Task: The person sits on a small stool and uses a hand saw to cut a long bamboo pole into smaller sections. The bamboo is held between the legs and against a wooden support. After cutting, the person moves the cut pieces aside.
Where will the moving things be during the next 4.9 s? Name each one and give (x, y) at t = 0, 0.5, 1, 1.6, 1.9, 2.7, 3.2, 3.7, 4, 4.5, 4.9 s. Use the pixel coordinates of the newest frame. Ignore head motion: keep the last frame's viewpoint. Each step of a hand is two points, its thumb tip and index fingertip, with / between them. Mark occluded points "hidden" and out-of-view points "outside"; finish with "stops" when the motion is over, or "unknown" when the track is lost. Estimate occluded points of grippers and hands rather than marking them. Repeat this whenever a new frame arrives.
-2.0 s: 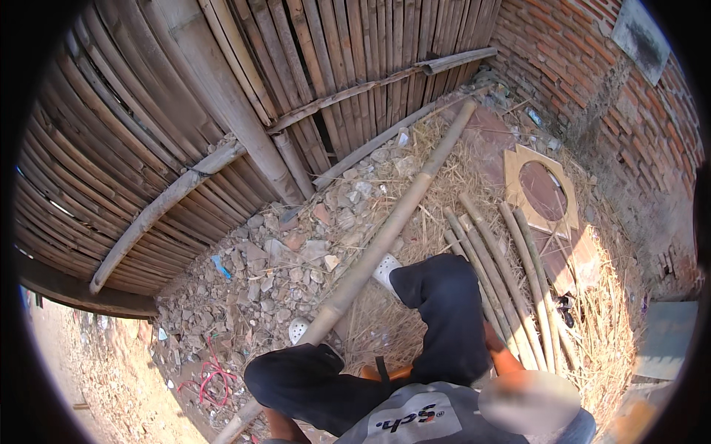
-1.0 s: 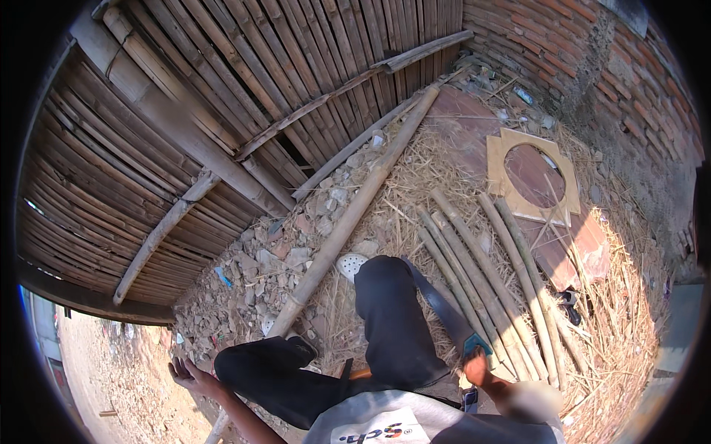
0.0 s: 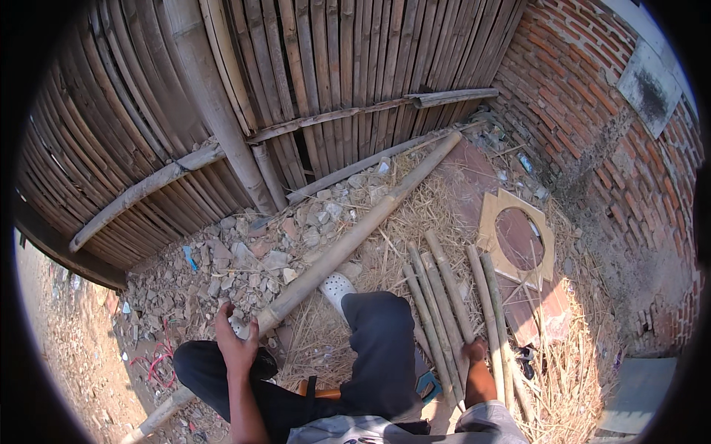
long bamboo pole: (300, 289) (299, 288) (294, 284) (294, 284) (294, 284) (294, 284) (289, 287) (287, 288) (284, 286) (284, 291) (283, 292)
short greenish bamboo section: (459, 305) (472, 275) (449, 227) (385, 210) (376, 212) (372, 208) (384, 203) (381, 204) stops
left hand: (254, 323)/(231, 303) (286, 333)/(261, 305) (322, 305)/(308, 291) (328, 296)/(317, 283) (331, 285)/(321, 273) (324, 274)/(319, 258) (330, 270)/(324, 257) (332, 274)/(326, 260) (328, 282)/(319, 260) stops
right hand: (468, 349)/(481, 340) (478, 316)/(489, 307) (454, 193)/(459, 192) (400, 193)/(404, 195) (387, 200)/(395, 201) (373, 216)/(377, 220) (376, 216)/(380, 221) (373, 220)/(384, 220) stops

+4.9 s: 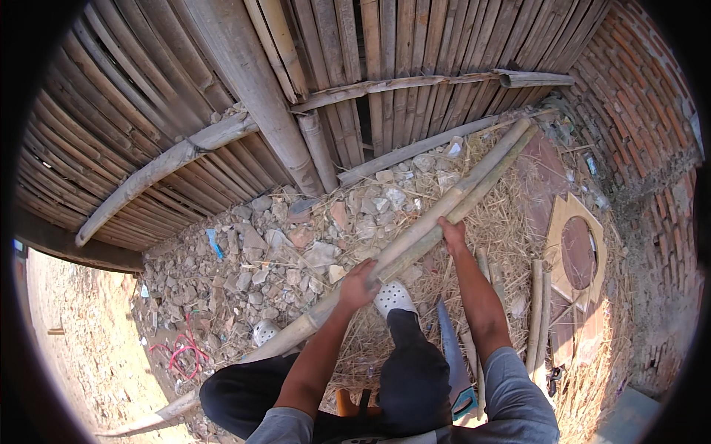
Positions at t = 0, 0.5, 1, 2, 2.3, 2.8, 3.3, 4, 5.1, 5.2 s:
long bamboo pole: (330, 304) (333, 301) (375, 268) (345, 297) (331, 307) (342, 320) (342, 314) (343, 312) (337, 278) (338, 279)
hand saw with teal handle: (453, 357) (453, 357) (453, 357) (453, 357) (458, 366) (468, 383) (478, 400) (500, 385) (529, 337) (543, 330)
short greenish bamboo section: (459, 212) (467, 220) (568, 304) (553, 354) stops
left hand: (378, 285)/(375, 261) (378, 282)/(369, 258) (374, 280)/(358, 265) (345, 311)/(329, 296) (332, 319)/(315, 306) (344, 328)/(324, 315) (342, 322)/(322, 313) (342, 322)/(322, 311) (346, 284)/(323, 273) (347, 284)/(325, 272)
right hand: (439, 217)/(444, 213) (451, 225)/(458, 223) (532, 354)/(544, 348) (467, 401)/(474, 392) (450, 415)/(457, 399) (471, 416)/(473, 410) (476, 412)/(478, 412) (511, 406)/(508, 404) (559, 407)/(556, 401) (564, 414)/(563, 407)

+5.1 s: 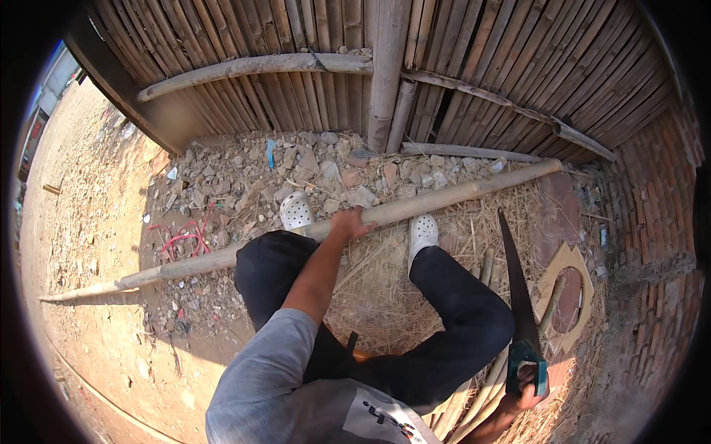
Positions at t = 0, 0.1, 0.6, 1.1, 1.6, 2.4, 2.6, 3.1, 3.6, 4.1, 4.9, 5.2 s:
long bamboo pole: (372, 216) (374, 217) (367, 218) (367, 216) (371, 215) (350, 223) stops
hand saw with teal handle: (520, 305) (536, 293) (416, 270) (401, 274) (394, 264) (390, 258) (387, 256) (392, 257) (388, 237) (380, 259) (416, 333) (499, 357)
thin bamboo strip: hidden hidden hidden hidden hidden hidden outside outside (635, 296) (508, 205) (489, 178) (476, 172)
left hand: (375, 226)/(358, 212) (376, 227)/(359, 213) (372, 228)/(355, 214) (371, 226)/(354, 213) (368, 226)/(352, 211) (523, 419)/(568, 389) (516, 408)/(538, 393) (500, 390)/(496, 375) (427, 293)/(413, 292) (403, 231)/(397, 233) (403, 206)/(397, 209) (391, 207)/(386, 208)
right hand: (531, 384)/(527, 381) (538, 383)/(537, 379) (440, 342)/(441, 337) (423, 333)/(430, 323) (398, 329)/(394, 319) (376, 318)/(377, 307) (373, 327)/(379, 308) (375, 319)/(376, 312) (377, 310)/(371, 317) (365, 309)/(358, 316) (425, 399)/(426, 397) (517, 434)/(517, 434)

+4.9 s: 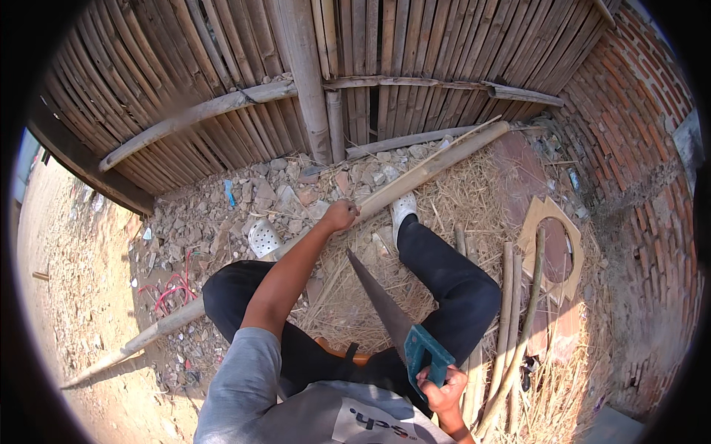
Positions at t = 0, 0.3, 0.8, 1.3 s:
hand saw with teal handle: (398, 322) (484, 321) (518, 304) (491, 312)
left hand: (360, 209)/(356, 214) (349, 213)/(346, 215) (346, 220)/(346, 214) (356, 214)/(357, 213)
right hand: (426, 383)/(428, 381) (531, 392)/(531, 392) (508, 345)/(507, 346) (472, 336)/(473, 342)

